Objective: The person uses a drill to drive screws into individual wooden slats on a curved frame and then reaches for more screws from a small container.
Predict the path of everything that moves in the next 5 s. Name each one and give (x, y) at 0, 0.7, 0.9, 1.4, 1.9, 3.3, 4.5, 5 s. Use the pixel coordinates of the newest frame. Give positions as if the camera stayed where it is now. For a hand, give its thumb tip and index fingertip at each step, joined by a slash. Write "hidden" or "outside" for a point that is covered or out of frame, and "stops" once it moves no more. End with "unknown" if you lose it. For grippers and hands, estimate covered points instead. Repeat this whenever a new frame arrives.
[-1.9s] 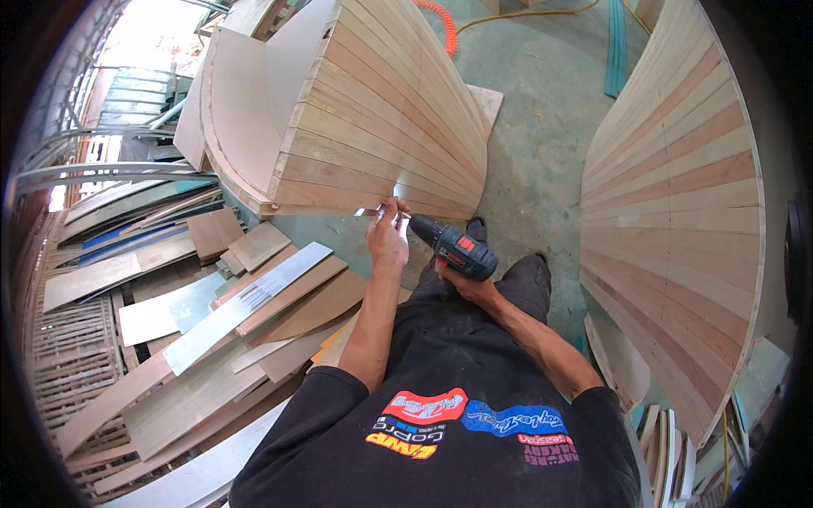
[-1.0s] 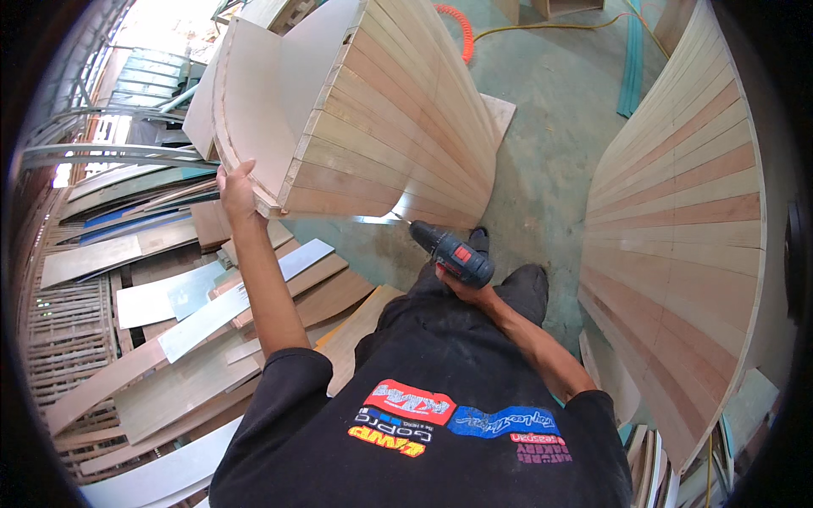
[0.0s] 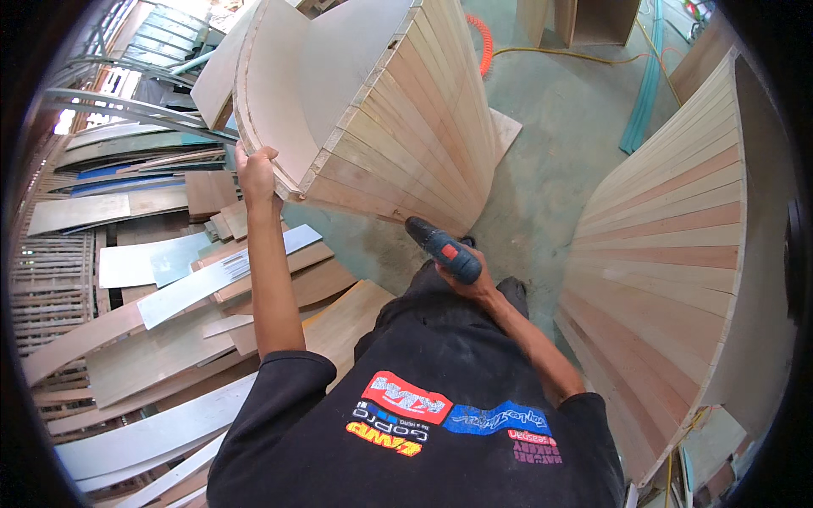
blue-black cordless drill: (446, 251) (551, 306) (565, 270) (588, 188) (610, 126) hidden outside outside
left hand: (271, 148)/(255, 132) (382, 132)/(355, 155) (395, 141)/(363, 172) (317, 110)/(298, 118) outside outside outside outside
right hand: (445, 269)/(444, 250) (546, 306)/(556, 301) (562, 274)/(572, 273) (582, 201)/(596, 210) (606, 134)/(614, 144) outside outside outside

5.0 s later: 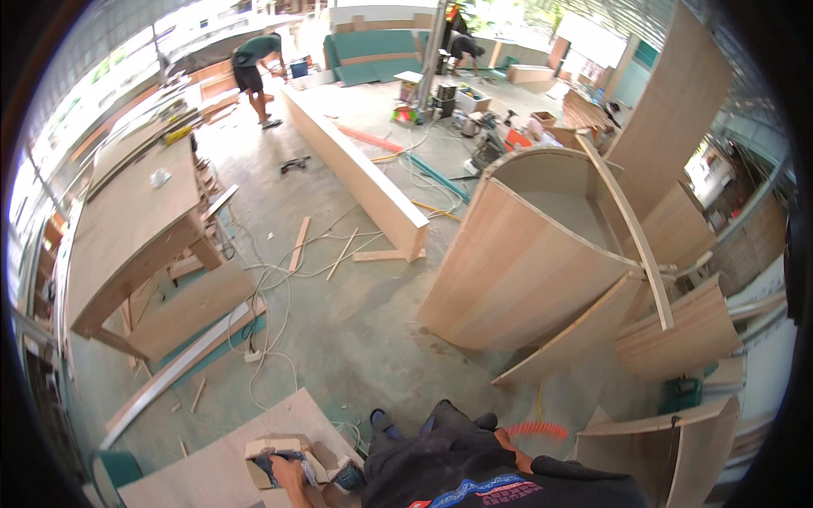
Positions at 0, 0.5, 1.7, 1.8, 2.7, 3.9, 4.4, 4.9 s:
blue-black cordless drill: (486, 422) hidden hidden hidden hidden (492, 440) (501, 467) (561, 480)
handful of dark screws: hidden hidden (274, 480) (272, 483) (268, 484) (356, 422) (514, 375) (627, 390)
left hand: (295, 462)/(273, 458) (274, 461)/(268, 454) (263, 475)/(259, 471) (262, 477)/(259, 474) (248, 478)/(249, 480) (355, 400)/(364, 405) (523, 367)/(522, 373) (633, 385)/(630, 394)

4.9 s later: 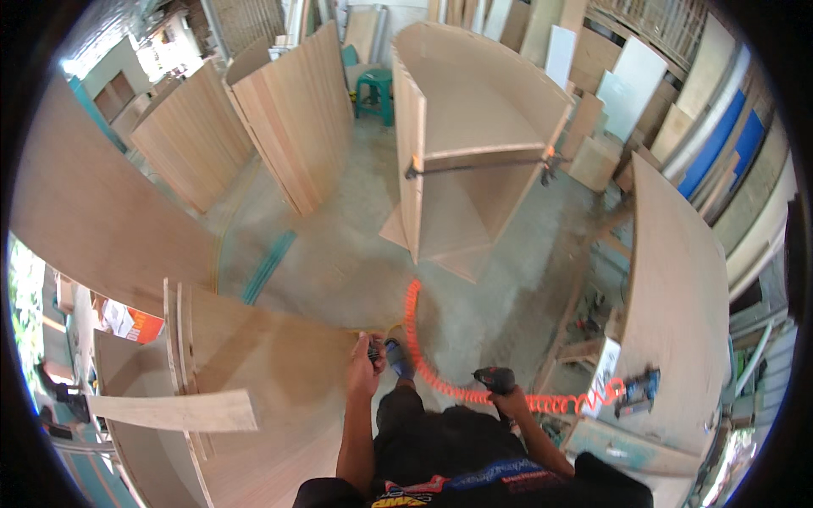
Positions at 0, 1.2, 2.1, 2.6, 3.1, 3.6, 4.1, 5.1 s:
blue-black cordless drill: (497, 380) (357, 161) (349, 108) (382, 81) (403, 71) (385, 74) (382, 70) (389, 80)
handful of dark screws: (373, 352) (312, 176) (365, 106) (386, 86) (402, 75) (411, 74) (406, 75) (411, 71)
left hand: (365, 336)/(380, 340) (311, 167)/(316, 168) (371, 101)/(370, 103) (390, 82)/(391, 82) (409, 75)/(408, 75) (418, 75)/(415, 75) stops
right hand: (489, 395)/(494, 389) (344, 171)/(347, 169) (336, 110)/(341, 112) (373, 81)/(380, 83) (394, 68)/(403, 76) (386, 68)/(387, 72) (384, 64)/(383, 68) (393, 75)/(393, 77)

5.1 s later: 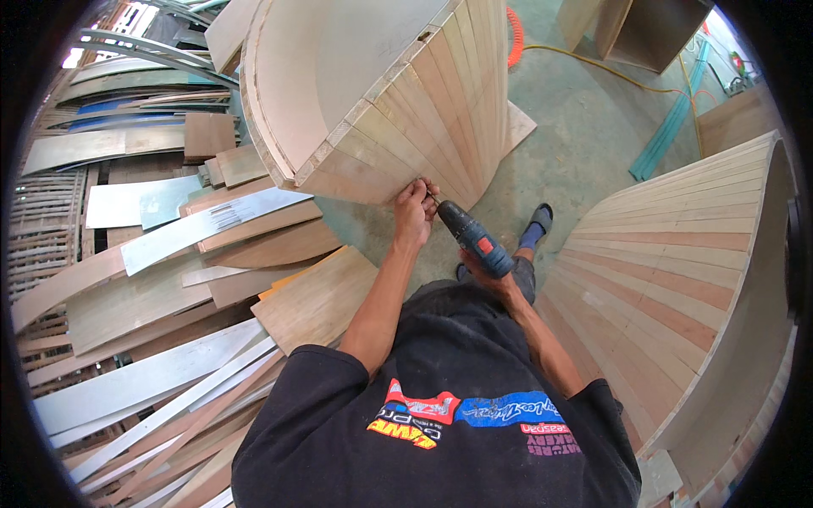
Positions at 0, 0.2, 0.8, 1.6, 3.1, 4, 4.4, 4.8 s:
blue-black cordless drill: (478, 240) (478, 239) (475, 241) (471, 236) (534, 212) (513, 217) stops
handful of dark screws: (426, 199) (424, 198) (423, 200) hidden (442, 203) (453, 183) stops
left hand: (420, 180)/(428, 182) (419, 179)/(426, 183) (417, 181)/(424, 186) (278, 100)/(299, 118) (436, 180)/(442, 181) (442, 164)/(449, 164) (435, 161)/(443, 162) (436, 162)/(443, 165)
right hand: (462, 255)/(465, 250) (464, 252)/(469, 251) (462, 251)/(467, 245) (459, 245)/(461, 240) (514, 236)/(517, 222) (494, 240)/(498, 227) stops

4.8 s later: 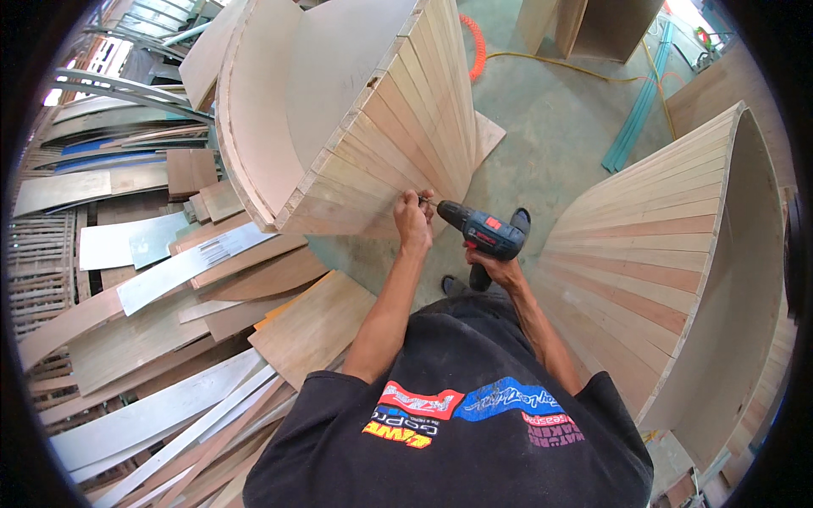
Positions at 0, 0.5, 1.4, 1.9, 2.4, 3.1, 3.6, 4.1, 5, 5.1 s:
blue-black cordless drill: (486, 231) (476, 231) (474, 232) (474, 229) (471, 226) (462, 220) (493, 223) (499, 217) (499, 200) (497, 198)
handful of dark screws: (423, 204) (421, 200) (420, 201) (420, 204) hidden hidden (431, 214) (436, 187) (441, 173) (441, 171)
left hand: (411, 188)/(417, 190) (411, 180)/(418, 179) (412, 183)/(420, 183) (411, 186)/(420, 184) (286, 120)/(299, 129) (296, 113)/(309, 124) (421, 191)/(429, 192) (428, 165)/(435, 166) (431, 151)/(440, 155) (430, 149)/(439, 153)
right hand: (470, 253)/(470, 243) (455, 250)/(457, 239) (455, 247)/(460, 243) (455, 247)/(459, 241) (454, 243)/(457, 236) (462, 219)/(463, 209) (483, 242)/(486, 235) (485, 238)/(488, 226) (480, 222)/(477, 214) (478, 219)/(475, 211)

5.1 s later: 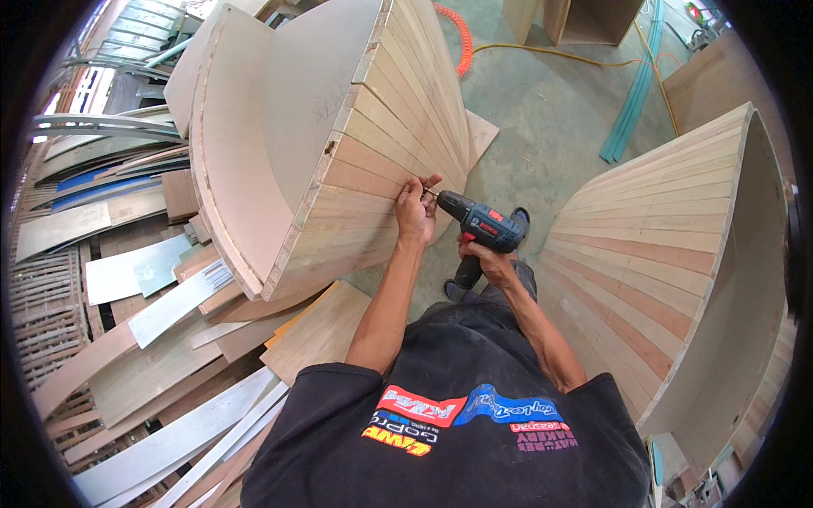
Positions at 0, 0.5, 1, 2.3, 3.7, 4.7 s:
blue-black cordless drill: (485, 222) (485, 221) (488, 222) (487, 212) (475, 215) (525, 176)
handful of dark screws: (426, 198) (425, 197) (426, 200) hidden hidden (440, 227)
left hand: (413, 176)/(422, 178) (414, 177)/(422, 180) (415, 178)/(424, 182) (305, 150)/(315, 168) (308, 153)/(314, 174) (439, 201)/(448, 203)
right hand: (467, 246)/(464, 237) (468, 245)/(466, 236) (469, 245)/(470, 237) (470, 238)/(471, 229) (476, 221)/(471, 211) (520, 206)/(516, 194)

